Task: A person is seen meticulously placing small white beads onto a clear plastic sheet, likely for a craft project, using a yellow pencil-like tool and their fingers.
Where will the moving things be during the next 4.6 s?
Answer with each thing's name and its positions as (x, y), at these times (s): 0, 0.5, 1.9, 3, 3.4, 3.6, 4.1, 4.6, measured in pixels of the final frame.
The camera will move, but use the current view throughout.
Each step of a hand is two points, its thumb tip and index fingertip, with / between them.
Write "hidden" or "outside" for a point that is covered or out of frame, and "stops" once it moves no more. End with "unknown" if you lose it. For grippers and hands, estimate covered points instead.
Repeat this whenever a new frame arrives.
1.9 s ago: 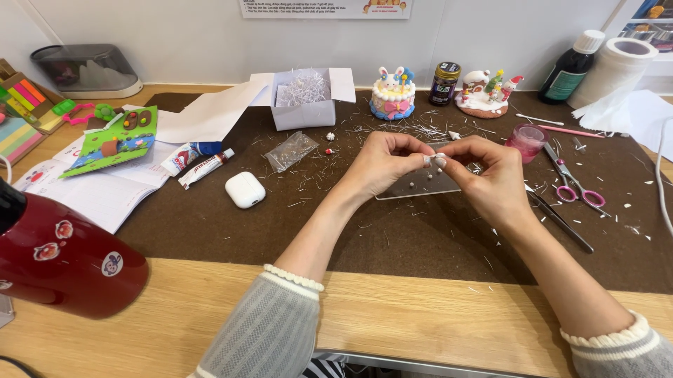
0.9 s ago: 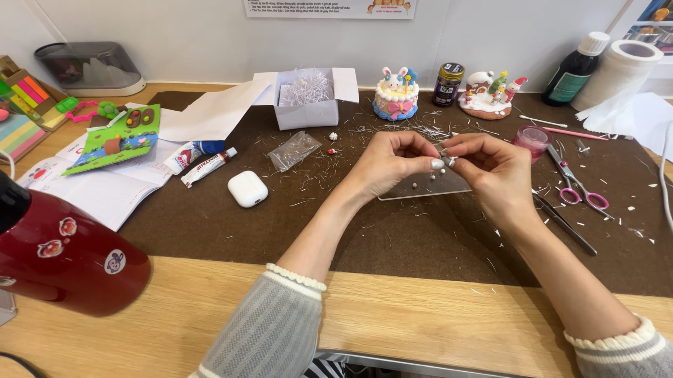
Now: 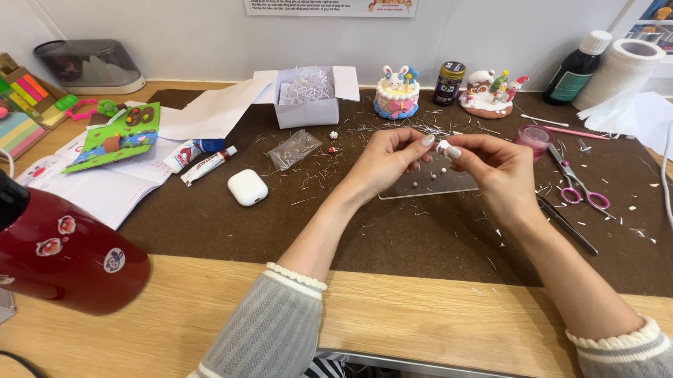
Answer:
white clay lump: (443, 146) (446, 152) (444, 153) (442, 154) (443, 154) (444, 153) (440, 148) (412, 128)
left hand: (431, 139)/(435, 147) (437, 137)/(439, 135) (438, 156)/(443, 154) (435, 159)/(440, 157) (435, 158)/(440, 157) (435, 157)/(440, 154) (436, 153)/(438, 138) (410, 131)/(412, 125)
right hand: (450, 149)/(451, 140) (454, 149)/(449, 140) (449, 155)/(446, 146) (446, 155)/(446, 145) (448, 156)/(446, 145) (454, 151)/(446, 147) (459, 159)/(450, 137) (456, 225)/(454, 236)

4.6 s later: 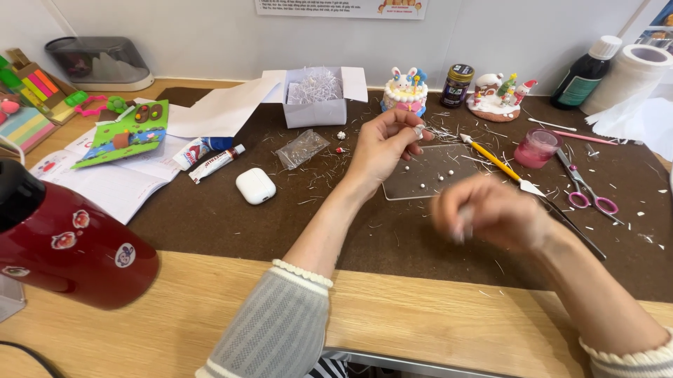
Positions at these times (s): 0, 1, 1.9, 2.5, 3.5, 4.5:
white clay lump: (420, 129) (446, 164) (448, 164) (453, 165) (413, 165) (427, 146)
left hand: (418, 132)/(420, 127) (460, 166)/(447, 171) (448, 168)/(448, 172) (404, 152)/(406, 148) (399, 152)/(404, 151) (429, 132)/(424, 154)
right hand: (465, 227)/(462, 237) (449, 163)/(447, 173) (442, 173)/(456, 155) (462, 168)/(458, 159) (424, 167)/(421, 165) (418, 158)/(418, 140)

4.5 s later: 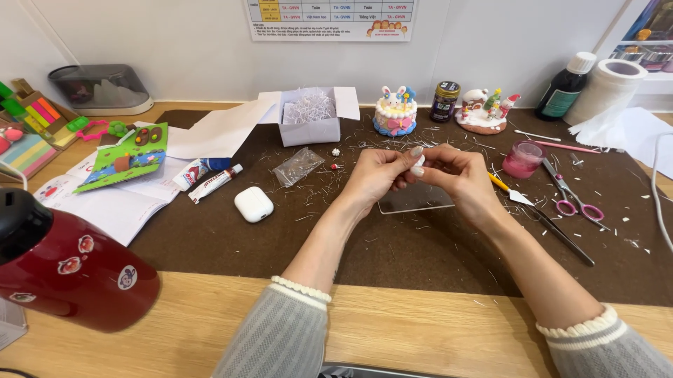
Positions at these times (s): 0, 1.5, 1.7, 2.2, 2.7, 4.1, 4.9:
left hand: (420, 149)/(416, 169) (418, 156)/(418, 165) (419, 153)/(417, 170) (416, 165)/(418, 177) (410, 158)/(411, 168) (424, 158)/(424, 169) (414, 149)/(415, 158)
right hand: (410, 174)/(409, 157) (423, 158)/(414, 148) (421, 164)/(418, 150) (414, 179)/(411, 164) (424, 170)/(418, 166) (429, 165)/(419, 146) (420, 164)/(417, 155)

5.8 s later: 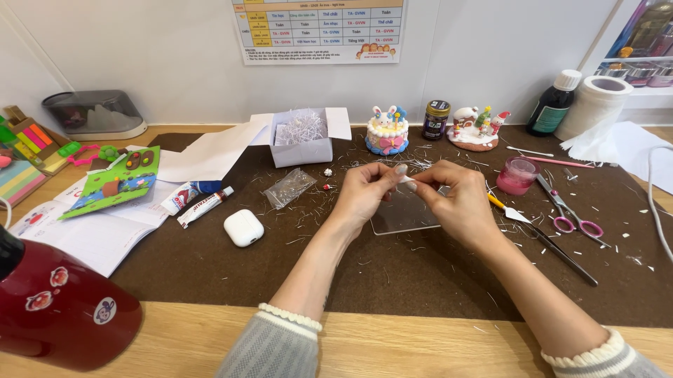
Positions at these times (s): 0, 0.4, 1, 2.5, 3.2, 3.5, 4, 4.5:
white clay lump: (405, 180) (399, 181) (409, 183) (411, 184) (414, 193) (403, 184) (413, 189) (400, 177)
left hand: (405, 168)/(402, 180) (396, 167)/(395, 173) (410, 173)/(410, 188) (411, 177)/(414, 190) (413, 189)/(413, 195) (401, 173)/(400, 183) (416, 181)/(415, 187) (405, 173)/(405, 182)
right hand: (413, 184)/(409, 182) (408, 188)/(408, 180) (414, 188)/(411, 181) (417, 191)/(414, 188) (413, 198)/(411, 191) (414, 192)/(409, 187) (414, 196)/(415, 173) (502, 150)/(504, 121)

